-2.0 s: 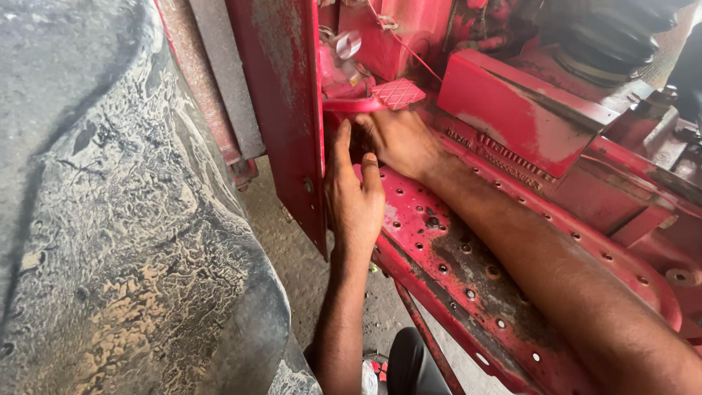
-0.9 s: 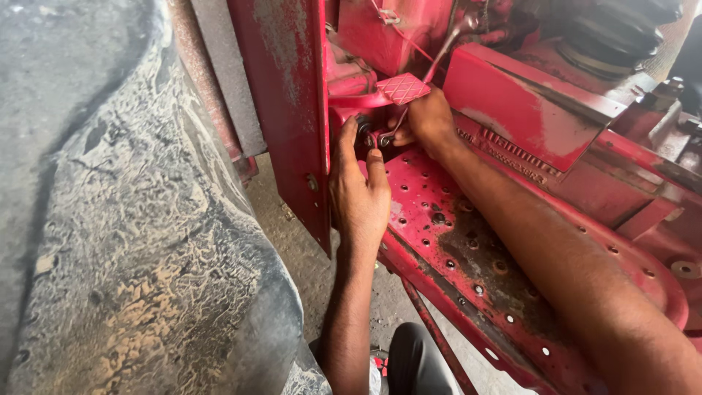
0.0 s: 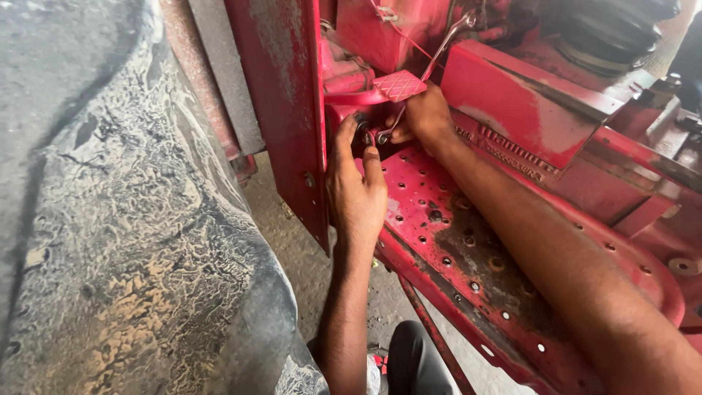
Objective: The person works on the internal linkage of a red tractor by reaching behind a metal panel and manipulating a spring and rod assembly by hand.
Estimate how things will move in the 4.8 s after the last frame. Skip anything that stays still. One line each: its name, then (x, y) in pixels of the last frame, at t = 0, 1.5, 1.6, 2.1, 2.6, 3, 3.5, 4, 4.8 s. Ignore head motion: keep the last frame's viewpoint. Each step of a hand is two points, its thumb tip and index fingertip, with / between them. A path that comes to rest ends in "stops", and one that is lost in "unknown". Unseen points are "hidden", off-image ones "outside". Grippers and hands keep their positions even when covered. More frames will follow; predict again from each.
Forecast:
silver double-ended ring spanner: (427, 75) (355, 89) (369, 83) (413, 77) (371, 82) (433, 77) (364, 84) (422, 75) (431, 76)
right hand: (408, 86)/(395, 93) (366, 123)/(379, 122) (375, 114)/(385, 118) (406, 102)/(401, 96) (377, 114)/(383, 114) (412, 97)/(401, 100) (374, 118)/(382, 117) (413, 101)/(403, 90) (413, 95)/(400, 95)

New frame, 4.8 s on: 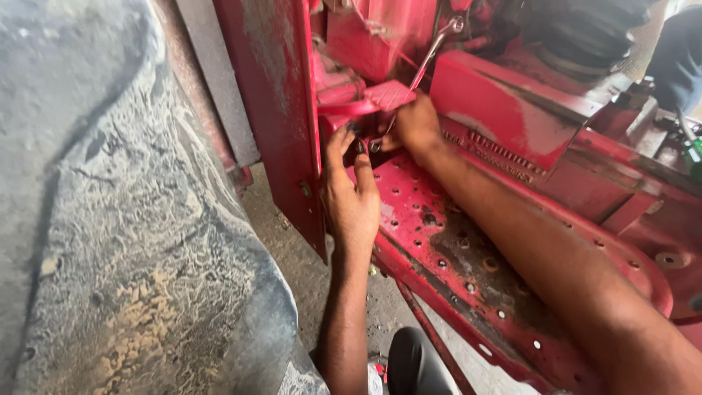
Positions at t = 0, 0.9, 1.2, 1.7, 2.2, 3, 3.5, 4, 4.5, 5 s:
silver double-ended ring spanner: (417, 80) (415, 84) (374, 73) (410, 78) (372, 62) (413, 70) (346, 83) (414, 69) (365, 70) (345, 89)
right hand: (399, 100)/(387, 100) (398, 95)/(384, 99) (373, 107)/(370, 101) (393, 92)/(382, 94) (371, 99)/(367, 95) (398, 90)/(384, 93) (355, 118)/(364, 120) (397, 92)/(384, 91) (370, 105)/(370, 103) (351, 119)/(362, 120)

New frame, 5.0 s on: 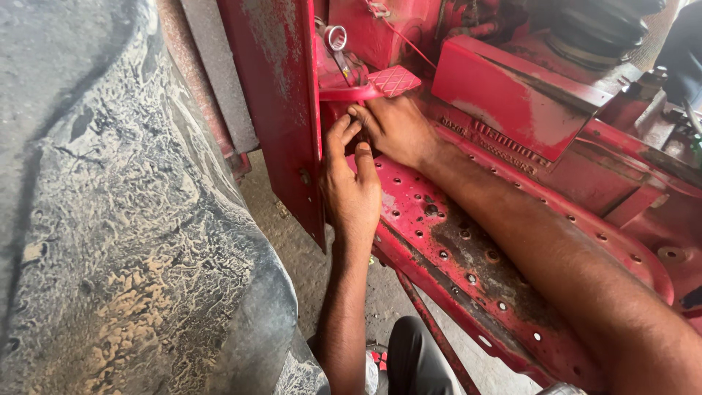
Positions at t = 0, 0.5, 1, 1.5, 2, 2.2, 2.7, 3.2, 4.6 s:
silver double-ended ring spanner: (349, 79) (422, 67) (346, 75) (414, 52) (349, 71) (371, 50) (394, 49) (361, 60) (405, 74)
left hand: (361, 144)/(347, 113) (359, 143)/(344, 115) (357, 143)/(342, 115) (355, 142)/(336, 110) (354, 143)/(335, 112) (354, 143)/(336, 111) (355, 144)/(340, 113) (356, 144)/(336, 112) (355, 149)/(317, 120)
right hand: (355, 111)/(365, 111) (400, 86)/(388, 91) (360, 108)/(367, 110) (398, 81)/(392, 76) (353, 107)/(360, 108) (373, 88)/(371, 85) (386, 87)/(383, 88) (366, 93)/(365, 95) (397, 67)/(395, 82)

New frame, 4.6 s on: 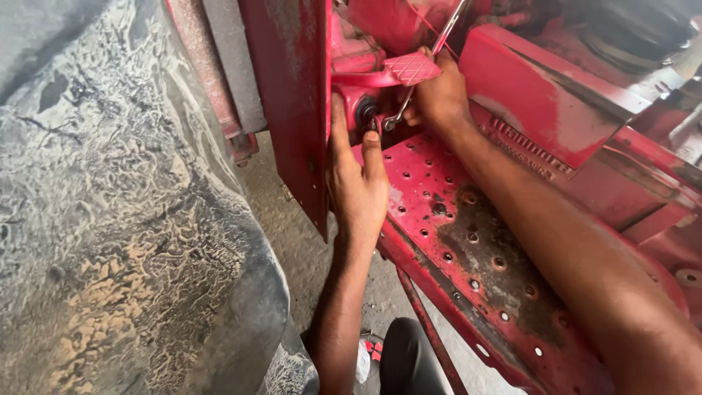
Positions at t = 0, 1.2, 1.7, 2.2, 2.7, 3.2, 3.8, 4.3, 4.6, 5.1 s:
silver double-ended ring spanner: (432, 57) (418, 51) (423, 50) (423, 50) (423, 50) (436, 52) (431, 45) (423, 40) (424, 39) (443, 43)
left hand: (370, 135)/(333, 98) (363, 136)/(347, 104) (363, 133)/(345, 104) (362, 133)/(347, 104) (362, 136)/(347, 107) (383, 133)/(370, 107) (381, 125)/(370, 97) (386, 128)/(376, 101) stops
right hand: (424, 48)/(420, 65) (455, 14)/outside unknown

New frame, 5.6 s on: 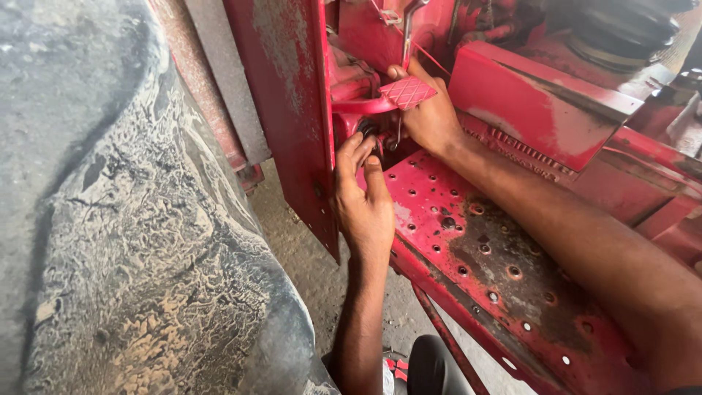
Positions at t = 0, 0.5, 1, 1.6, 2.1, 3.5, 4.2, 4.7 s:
silver double-ended ring spanner: (405, 66) (398, 72) (403, 61) (386, 71) (443, 61) (446, 55) (456, 67) (418, 65)
left hand: (369, 159)/(357, 136) (372, 160)/(350, 128) (354, 164)/(330, 135) (341, 163)/(307, 117) (349, 157)/(305, 124) (349, 163)/(306, 133) (351, 167)/(308, 138) (351, 167)/(309, 138)
right hand: (394, 78)/(394, 77) (390, 83)/(382, 81) (388, 75)/(383, 79) (386, 87)/(384, 89) (421, 48)/(411, 68) (430, 79)/(420, 80) (434, 89)/(417, 89) (410, 95)/(407, 110)

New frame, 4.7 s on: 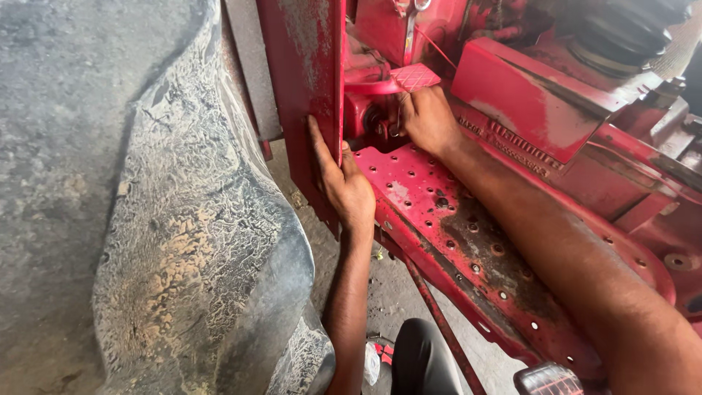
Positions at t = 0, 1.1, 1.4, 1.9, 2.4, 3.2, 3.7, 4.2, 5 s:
silver double-ended ring spanner: (407, 59) (423, 53) (440, 55) (377, 72) (439, 57) (382, 64) (379, 65) (406, 74) (408, 54)
right hand: (401, 88)/(399, 102) (415, 80)/(404, 78) (427, 76)/(416, 73) (375, 101)/(388, 102) (423, 73)/(410, 74) (381, 88)/(385, 87) (379, 102)/(378, 104) (408, 98)/(413, 96) (402, 86)/(394, 99)

